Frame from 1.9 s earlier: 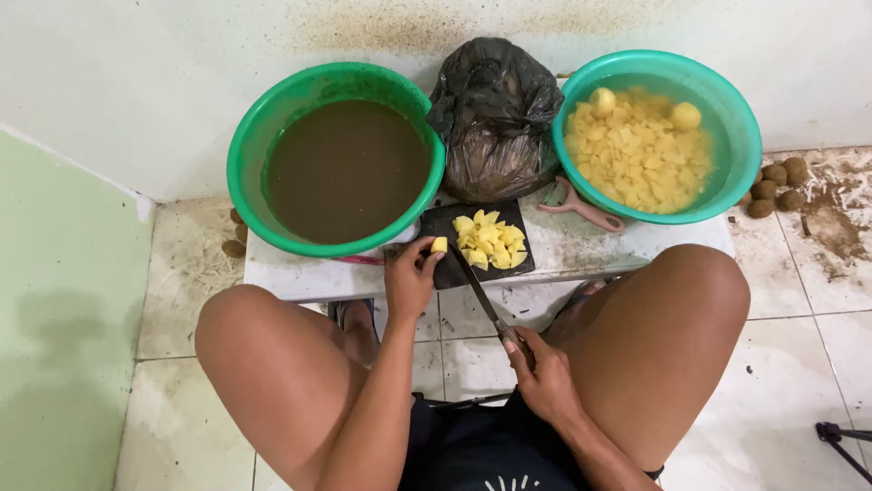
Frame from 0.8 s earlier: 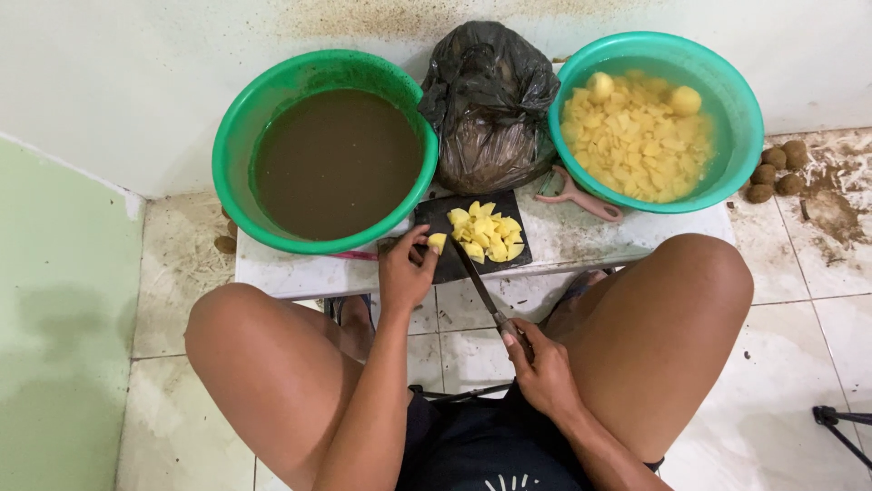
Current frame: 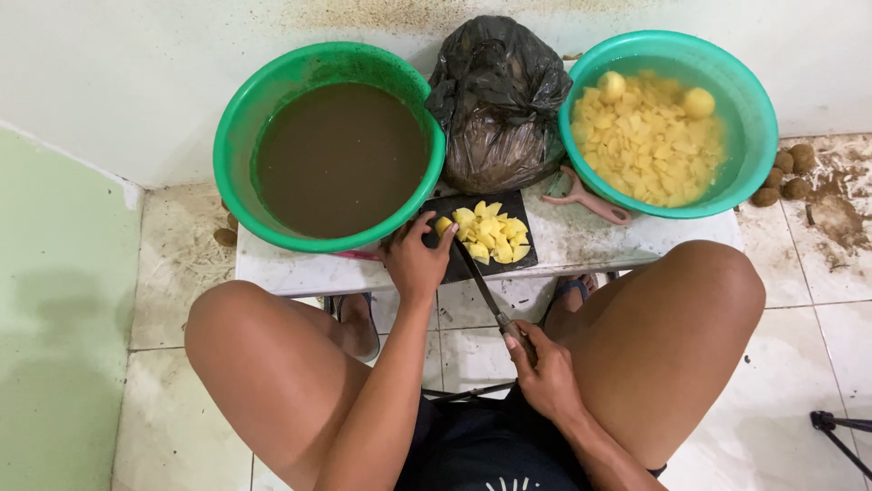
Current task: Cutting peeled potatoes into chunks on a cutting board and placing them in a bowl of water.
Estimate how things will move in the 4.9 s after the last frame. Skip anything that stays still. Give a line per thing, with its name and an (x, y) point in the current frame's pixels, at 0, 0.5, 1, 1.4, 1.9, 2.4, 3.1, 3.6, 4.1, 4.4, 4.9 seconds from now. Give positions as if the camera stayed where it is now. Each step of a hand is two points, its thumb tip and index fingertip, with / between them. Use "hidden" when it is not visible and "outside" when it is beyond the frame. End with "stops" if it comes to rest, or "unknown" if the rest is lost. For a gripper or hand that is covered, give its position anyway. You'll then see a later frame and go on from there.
kitchen knife with dark blade: (490, 300) (488, 301) (498, 303) (494, 299) (484, 296) (483, 297) (479, 299) (472, 294) (467, 282) (479, 306) (480, 302)
peeled potato piece: (443, 225) (440, 227) (433, 243) (440, 243) stops
left hand: (454, 227)/(436, 215) (452, 225)/(442, 219) (425, 251)/(429, 237) (442, 247)/(439, 238) stops
right hand: (510, 341)/(512, 325) (510, 342)/(509, 329) (517, 341)/(517, 324) (515, 343)/(513, 327) (503, 344)/(503, 318) (497, 345)/(499, 320) (491, 346)/(494, 318) (482, 341)/(488, 315) (476, 325)/(480, 304) (491, 352)/(493, 335) (491, 352)/(496, 324)

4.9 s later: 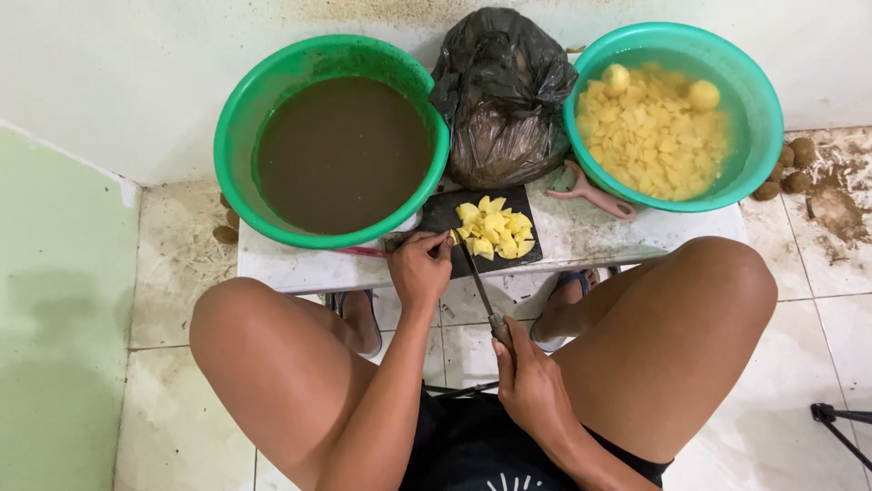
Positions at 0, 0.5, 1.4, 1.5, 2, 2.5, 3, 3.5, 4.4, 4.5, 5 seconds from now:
kitchen knife with dark blade: (485, 297) (480, 296) (487, 303) (491, 301) (513, 286) (508, 298) (497, 304) (497, 297) (491, 306) (492, 306) (495, 298)
left hand: (446, 240)/(448, 233) (445, 242)/(447, 234) (449, 240)/(451, 235) (449, 241)/(453, 232) (472, 242)/(476, 232) (474, 243)/(470, 229) (445, 249)/(444, 235) stops
right hand: (498, 348)/(502, 319) (490, 343)/(494, 317) (505, 347)/(506, 333) (509, 343)/(510, 323) (527, 330)/(537, 298) (521, 339)/(530, 307) (513, 345)/(521, 317) (514, 349)/(519, 323) (507, 355)/(516, 326) (507, 355)/(517, 325) (508, 348)/(520, 317)

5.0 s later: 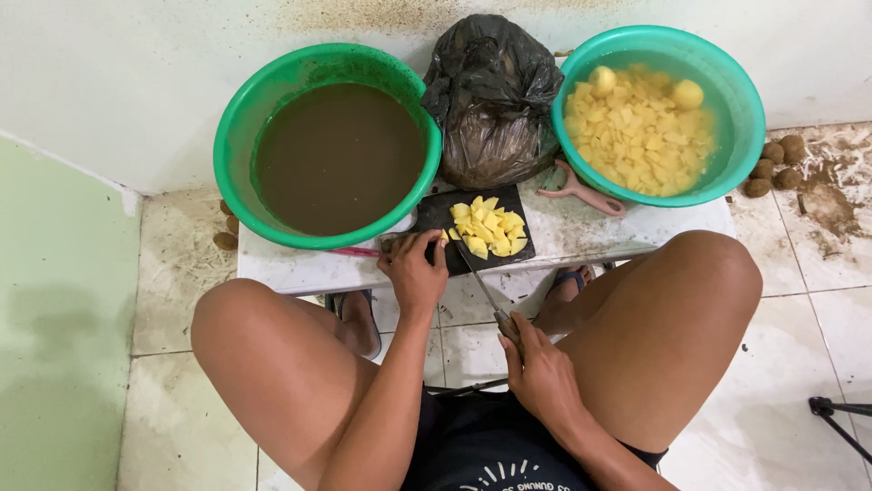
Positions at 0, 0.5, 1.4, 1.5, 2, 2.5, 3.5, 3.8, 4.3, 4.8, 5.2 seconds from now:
kitchen knife with dark blade: (489, 295) (502, 295) (512, 290) (511, 289) (503, 301) (480, 298) (476, 290) (471, 286) (467, 279) (485, 298) (502, 291)
left hand: (439, 243)/(442, 238) (440, 246)/(442, 239) (475, 238)/(481, 223) (476, 237)/(481, 222) (449, 244)/(445, 212) (444, 245)/(442, 235) stops
right hand: (503, 342)/(514, 313) (512, 341)/(522, 315) (526, 339)/(539, 310) (525, 338)/(538, 310) (519, 340)/(524, 313) (496, 333)/(498, 316) (486, 335)/(494, 314) (481, 332)/(488, 319) (475, 321)/(481, 312) (498, 337)/(505, 337) (520, 322)/(525, 307)

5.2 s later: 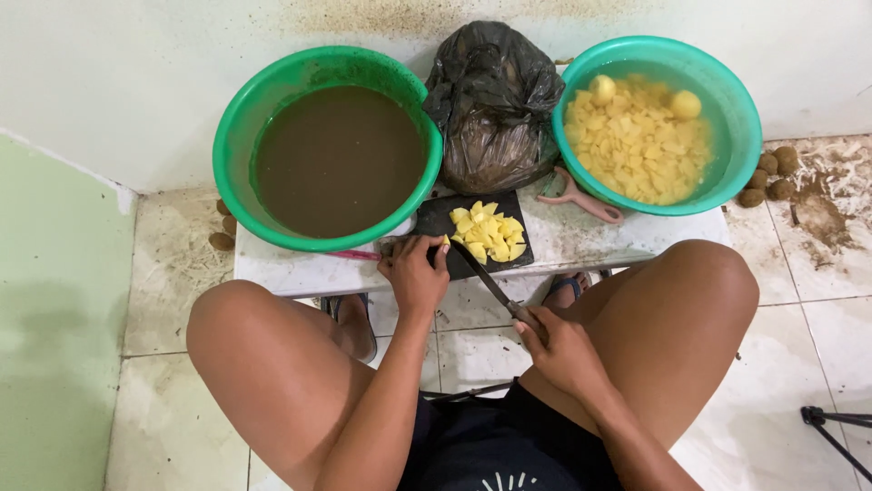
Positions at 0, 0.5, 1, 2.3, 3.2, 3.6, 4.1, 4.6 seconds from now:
kitchen knife with dark blade: (501, 296) (519, 285) (527, 290) (477, 296) (468, 288) (468, 289) (484, 312) (482, 305)
left hand: (444, 246)/(440, 243) (444, 250)/(443, 234) (461, 248)/(468, 234) (442, 248)/(445, 242) stops
right hand: (519, 327)/(524, 312) (543, 312)/(544, 293) (543, 321)/(551, 296) (489, 341)/(492, 315) (480, 336)/(485, 314) (478, 332)/(480, 312) (500, 359)/(501, 348) (497, 351)/(496, 330)

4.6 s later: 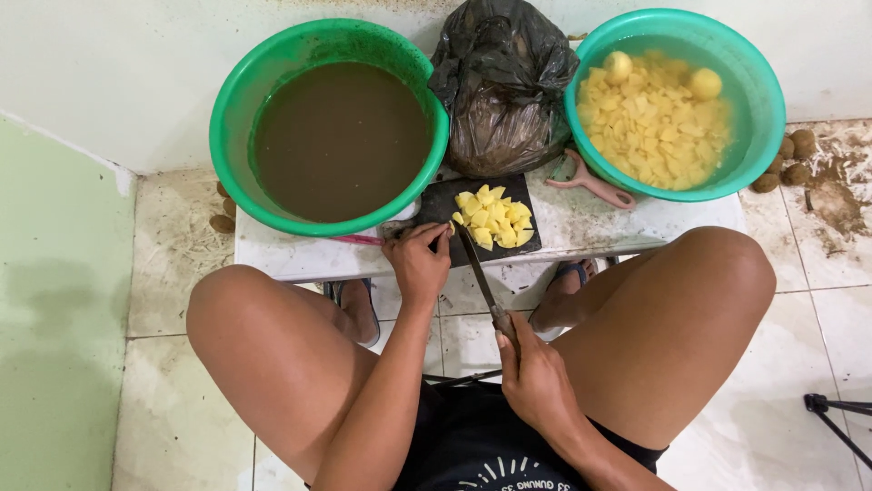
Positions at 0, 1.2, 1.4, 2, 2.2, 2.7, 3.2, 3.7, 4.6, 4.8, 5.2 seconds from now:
kitchen knife with dark blade: (488, 293) (477, 287) (487, 301) (481, 291) (480, 290) (471, 278) (490, 305) (480, 292) (483, 298) (490, 300) (480, 291)
right hand: (503, 340)/(501, 318) (489, 336)/(495, 312) (498, 349)/(502, 330) (495, 340)/(497, 318) (492, 340)/(498, 313) (479, 320)/(487, 296) (502, 352)/(505, 332) (492, 342)/(498, 314) (496, 347)/(501, 330) (502, 349)/(505, 334) (495, 344)/(499, 315)

